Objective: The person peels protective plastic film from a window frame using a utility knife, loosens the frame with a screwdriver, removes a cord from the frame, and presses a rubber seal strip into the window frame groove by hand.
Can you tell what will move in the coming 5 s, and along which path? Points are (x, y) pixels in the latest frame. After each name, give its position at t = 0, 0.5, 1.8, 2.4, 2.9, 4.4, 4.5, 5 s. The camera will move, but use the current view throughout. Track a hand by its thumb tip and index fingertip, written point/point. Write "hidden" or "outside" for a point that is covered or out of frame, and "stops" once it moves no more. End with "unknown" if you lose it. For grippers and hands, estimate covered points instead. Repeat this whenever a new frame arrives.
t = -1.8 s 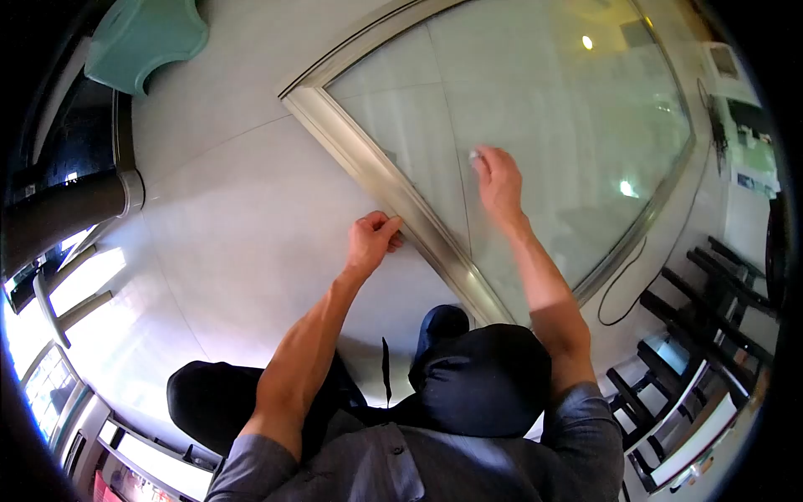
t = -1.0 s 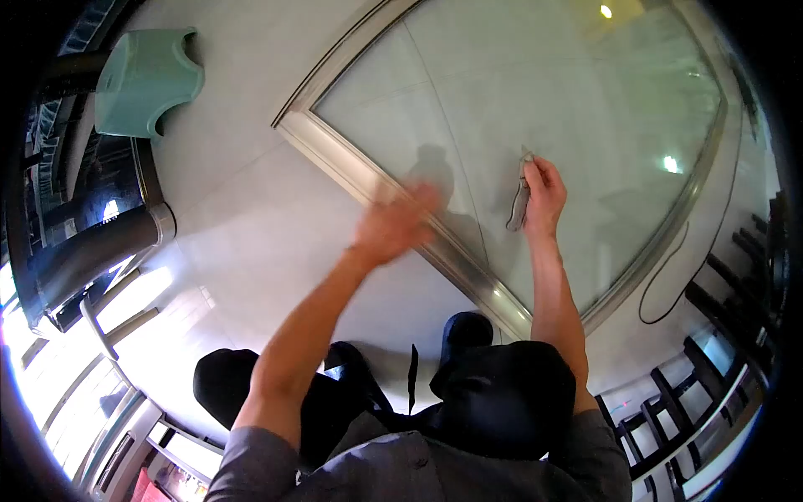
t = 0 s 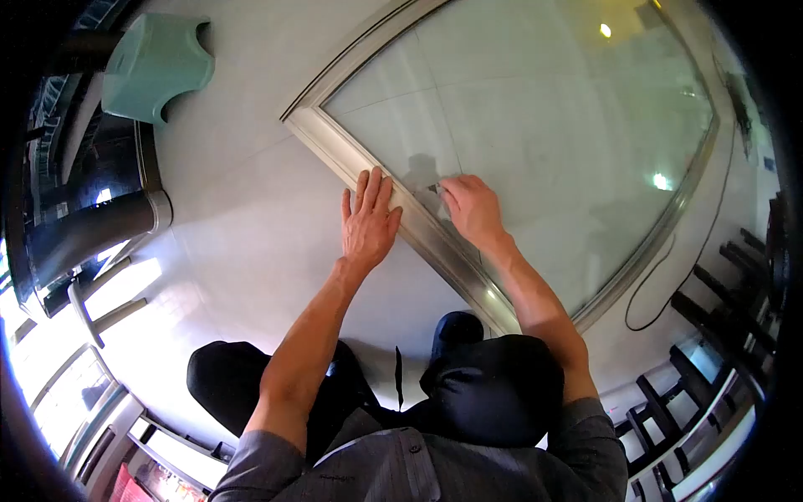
utility knife: (439, 190) (454, 177) (522, 350) outside outside hidden hidden hidden
left hand: (398, 210)/(389, 178) (395, 210)/(386, 178) (373, 331)/(370, 316) (94, 467)/(91, 445) unknown
right hand: (450, 188)/(449, 180) (451, 187)/(450, 179) (531, 314)/(525, 317) outside outside unknown

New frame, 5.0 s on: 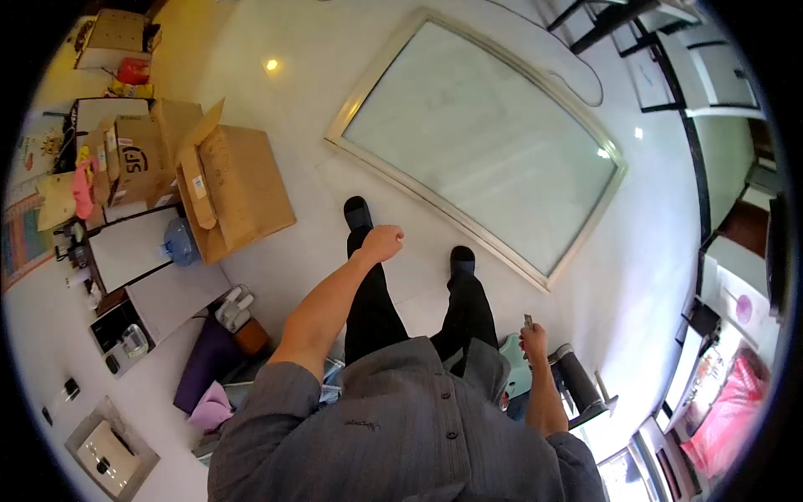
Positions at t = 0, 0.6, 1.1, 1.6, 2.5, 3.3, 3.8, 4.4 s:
utility knife: (528, 324) (395, 189) (365, 209) (365, 180) (345, 153) (340, 141) stops
left hand: (401, 244)/(400, 237) (316, 176)/(319, 168) (333, 148)/(338, 138) (339, 142)/(338, 142) (336, 138)/(338, 139) stops
right hand: (523, 328)/(524, 331) (392, 193)/(397, 192) (361, 212)/(367, 212) (362, 184)/(366, 185) (346, 157)/(349, 154) (342, 145)/(341, 140) stops

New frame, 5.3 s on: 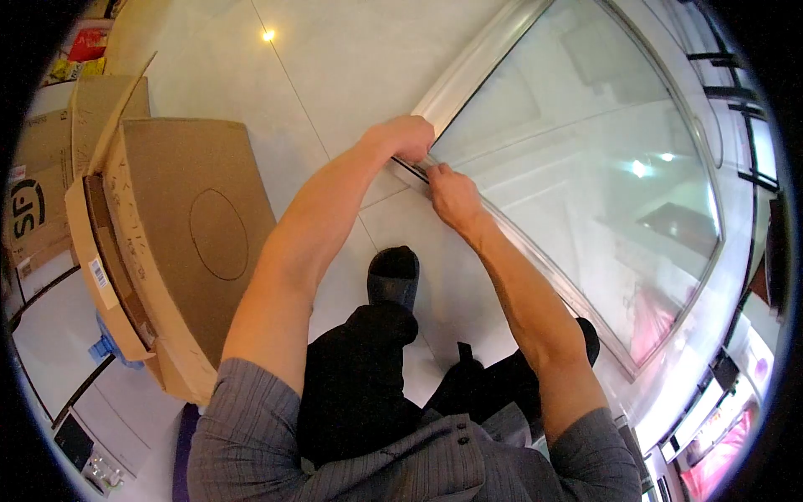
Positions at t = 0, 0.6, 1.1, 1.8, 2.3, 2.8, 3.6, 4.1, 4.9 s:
utility knife: (425, 176) (443, 191) (466, 211) (496, 236) (516, 252) (541, 276) (575, 308) (581, 312) (582, 313)
clear plastic film strip: (427, 158) (437, 168) (456, 180) (497, 207) (539, 232) (589, 277) (657, 350) (684, 371) (599, 288)
left hand: (414, 152)/(414, 152) (426, 152)/(424, 150) (451, 153)/(443, 152) (492, 170)/(481, 159) (539, 185)/(528, 172) (604, 238)/(600, 225) (703, 354)/(699, 334) (740, 376)/(737, 369) (613, 245)/(605, 231)
right hand: (436, 183)/(433, 176) (454, 200)/(453, 195) (478, 221)/(478, 217) (507, 247)/(508, 241) (525, 263)/(525, 258) (548, 288)/(549, 283) (578, 319)/(579, 313) (586, 321)/(583, 317) (587, 322)/(584, 318)

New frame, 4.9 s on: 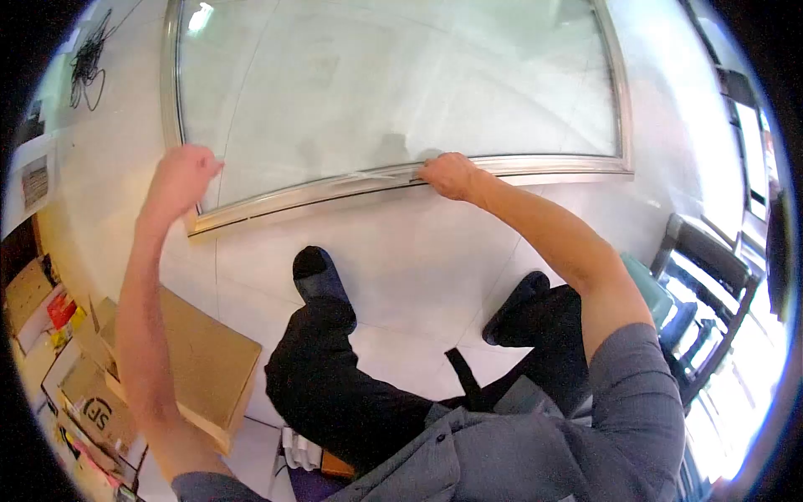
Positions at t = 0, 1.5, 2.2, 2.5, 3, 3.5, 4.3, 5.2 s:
utility knife: (418, 178) (557, 166) (602, 169) (614, 169) (631, 168) (646, 170) (580, 230) hidden
clear plastic film strip: (307, 172) (434, 41) (529, 59) (498, 61) (462, 66) (434, 71) (551, 247) hidden
right hand: (433, 180)/(431, 178) (567, 169)/(563, 166) (613, 172)/(608, 170) unknown

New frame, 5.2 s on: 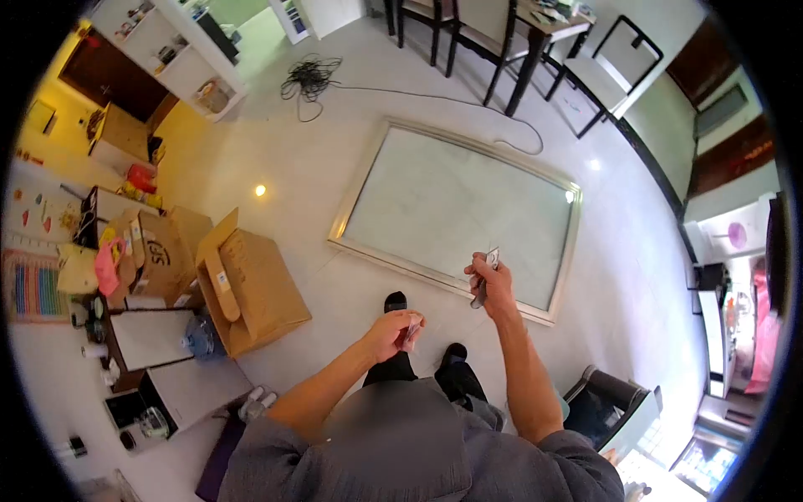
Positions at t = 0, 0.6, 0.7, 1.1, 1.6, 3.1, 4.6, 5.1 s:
utility knife: (484, 277) (464, 364) (478, 349) (415, 338) (231, 206) (190, 71) (203, 80) (209, 75)
clear plastic film strip: (412, 330) (438, 382) (448, 379) (375, 320) (266, 237) (202, 93) (198, 87) hidden
left hand: (415, 314)/(419, 323) (440, 381)/(449, 381) (438, 384)/(444, 388) (348, 312)/(352, 326) (234, 220)/(241, 224) (180, 76)/(188, 72) (193, 86)/(194, 87) (204, 92)/(205, 93)
right hand: (475, 261)/(473, 259) (460, 380)/(460, 378) (463, 362)/(464, 361) (398, 315)/(388, 321) (221, 212)/(224, 214) (186, 74)/(187, 76) (199, 81)/(201, 83) (207, 75)/(208, 77)

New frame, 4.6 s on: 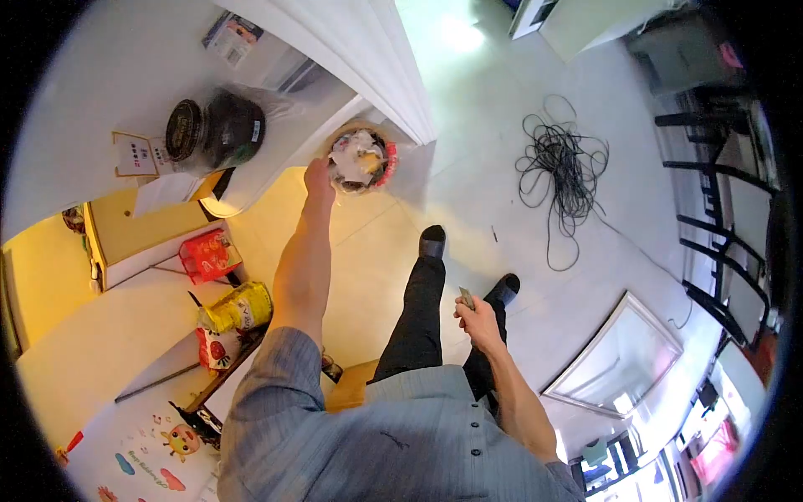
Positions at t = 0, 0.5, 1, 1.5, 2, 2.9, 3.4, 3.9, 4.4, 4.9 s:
utility knife: (467, 299) (510, 324) (561, 398) (640, 415) (703, 366) hidden hidden hidden hidden hidden
black-handled screwdriver: hidden hidden hidden hidden hidden hidden (760, 323) (762, 332) (676, 406) (620, 386)
left hand: (326, 159)/(327, 158) (416, 247)/(419, 247) (514, 324)/(508, 325) (605, 324)/(600, 320) (692, 377)/(691, 376) unknown
right hand: (460, 307)/(460, 304) (503, 324)/(501, 321) (559, 399)/(558, 393) (640, 414)/(639, 409) (705, 367)/(702, 363) (745, 376)/(743, 374) (757, 329)/(757, 326) (758, 338)/(760, 335) (665, 401)/(660, 402) (625, 388)/(617, 388)

